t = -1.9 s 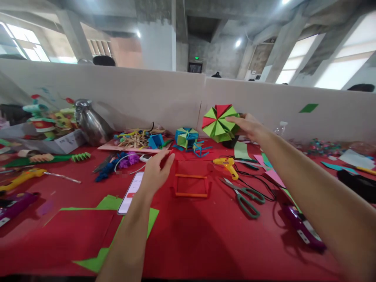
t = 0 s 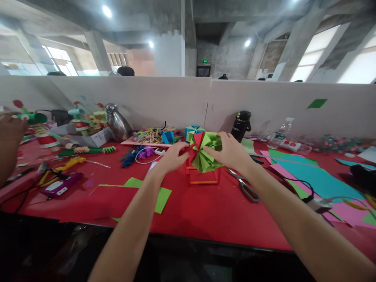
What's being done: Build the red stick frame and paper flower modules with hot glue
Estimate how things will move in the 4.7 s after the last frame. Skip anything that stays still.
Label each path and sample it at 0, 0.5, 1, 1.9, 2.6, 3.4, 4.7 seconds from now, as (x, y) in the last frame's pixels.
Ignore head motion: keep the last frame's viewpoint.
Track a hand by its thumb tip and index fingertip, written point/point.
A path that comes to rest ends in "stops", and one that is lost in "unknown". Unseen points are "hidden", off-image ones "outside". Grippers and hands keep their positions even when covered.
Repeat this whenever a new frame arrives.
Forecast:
green and red paper flower wheel: (206, 152) (223, 168) (223, 190) (221, 192) (220, 190) (221, 189) (215, 195)
red axle stick: (188, 146) (205, 171) (205, 192) (201, 195) (200, 195) (200, 194) (197, 190)
left hand: (190, 150)/(192, 148) (202, 179)/(205, 175) (198, 197)/(202, 191) (191, 199)/(198, 195) (193, 199)/(197, 194) (195, 197)/(197, 200) (193, 198)/(196, 190)
right hand: (205, 147)/(215, 138) (229, 179)/(238, 163) (229, 206)/(243, 181) (222, 215)/(230, 187) (222, 211)/(231, 186) (221, 214)/(230, 184) (225, 196)/(222, 192)

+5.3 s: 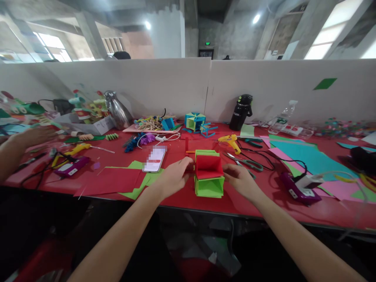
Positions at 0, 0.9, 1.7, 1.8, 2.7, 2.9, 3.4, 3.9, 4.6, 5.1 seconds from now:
green and red paper flower wheel: (209, 173) (208, 172) (207, 170) (207, 171) (205, 171) (205, 171) (205, 169) (205, 169) (203, 167) (209, 164)
red axle stick: (193, 168) (194, 168) (221, 169) (218, 170) (211, 172) (212, 174) (218, 175) stops
left hand: (188, 175)/(195, 168) (188, 171)/(193, 171) (189, 158)/(190, 148) (202, 168)/(191, 145) (204, 173)/(197, 152) (204, 174)/(198, 153) (206, 175)/(201, 154) (206, 177)/(202, 153) (205, 171)/(196, 148) (211, 174)/(199, 148)

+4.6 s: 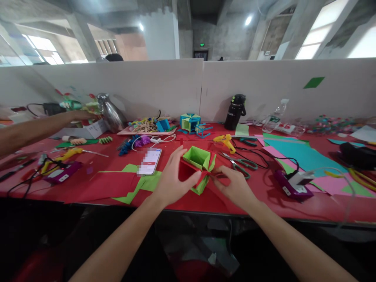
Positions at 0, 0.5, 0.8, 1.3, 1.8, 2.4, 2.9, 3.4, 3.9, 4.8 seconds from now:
left hand: (198, 173)/(189, 149) (204, 175)/(192, 150) (200, 174)/(194, 149) (198, 175)/(195, 148) (197, 174)/(193, 148) (197, 176)/(190, 152) (196, 175)/(187, 157) (200, 171)/(182, 143) (196, 166)/(192, 148) (200, 166)/(195, 148)
right hand: (214, 178)/(212, 176) (212, 178)/(212, 177) (211, 178)/(214, 179) (212, 179)/(215, 181) (211, 180)/(215, 182) (210, 181)/(204, 176) (210, 180)/(203, 176) (205, 184)/(201, 182) (208, 182)/(205, 180) (210, 177)/(207, 175)

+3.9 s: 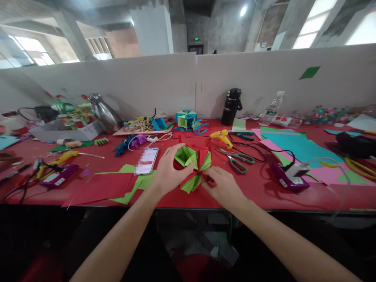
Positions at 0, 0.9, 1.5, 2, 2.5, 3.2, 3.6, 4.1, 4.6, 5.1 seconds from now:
green and red paper flower wheel: (192, 168) (192, 166) (199, 170) (200, 169) (200, 167) (199, 168) (197, 169) (198, 175) (201, 178) (200, 146)
red axle stick: (205, 176) (207, 171) (181, 170) (180, 170) (180, 165) (181, 166) (180, 167) (181, 174) (182, 174) (182, 134)
left hand: (192, 163)/(187, 146) (195, 163)/(189, 145) (186, 178)/(189, 169) (185, 173)/(187, 168) (185, 170)/(186, 165) (187, 168)/(187, 165) (178, 171)/(180, 164) (184, 199)/(179, 169) (173, 177)/(177, 174) (180, 132)/(180, 130)
right hand: (204, 178)/(202, 177) (206, 173)/(203, 171) (213, 166)/(212, 163) (211, 170)/(210, 163) (214, 166)/(214, 164) (210, 171)/(208, 166) (218, 165)/(217, 157) (222, 172)/(217, 165) (224, 178)/(220, 176) (219, 132)/(219, 130)

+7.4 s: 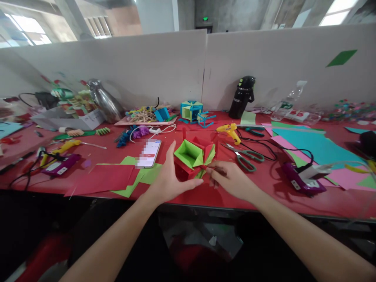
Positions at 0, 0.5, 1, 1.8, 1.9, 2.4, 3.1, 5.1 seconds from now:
green and red paper flower wheel: (194, 161) (192, 160) (181, 154) (198, 167) (198, 166) (200, 165) (201, 164) (175, 161)
red axle stick: (210, 167) (209, 164) (229, 162) hidden hidden hidden hidden (217, 168)
yellow hot glue gun: (229, 131) (229, 131) (229, 131) (229, 131) (229, 131) (229, 131) (229, 131) (244, 156)
left hand: (193, 174)/(179, 144) (189, 167)/(178, 146) (175, 158)/(164, 140) (194, 170)/(182, 152) (194, 170)/(183, 153) (192, 172)/(186, 155) (193, 173)/(185, 153) (171, 156)/(164, 145)
right hand: (209, 170)/(207, 176) (217, 170)/(214, 168) (246, 165)/(241, 161) (210, 165)/(214, 155) (211, 165)/(214, 156) (216, 164)/(214, 156) (215, 166)/(215, 155) (238, 168)/(234, 159)

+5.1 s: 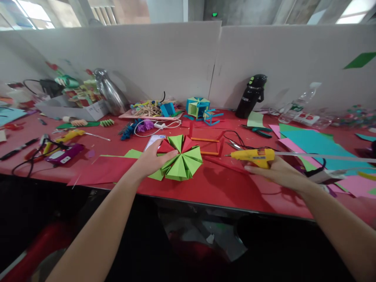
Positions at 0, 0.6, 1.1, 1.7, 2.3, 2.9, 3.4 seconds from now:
red axle stick: (226, 167) (226, 167) (224, 177) (206, 174) stops
yellow hot glue gun: (254, 156) (244, 164) (260, 169) (250, 177) (250, 177) (253, 173) (261, 169)
left hand: (178, 151)/(170, 140) (212, 200)/(221, 200) (212, 176)/(213, 174) (210, 177)/(210, 173) (211, 176)/(211, 173) (210, 174)/(210, 172) (209, 174)/(209, 172)
right hand: (246, 167)/(242, 158) (239, 173)/(239, 168) (250, 182)/(248, 176) (241, 186)/(234, 177) (241, 186)/(234, 180) (245, 183)/(237, 174) (252, 179)/(243, 173)

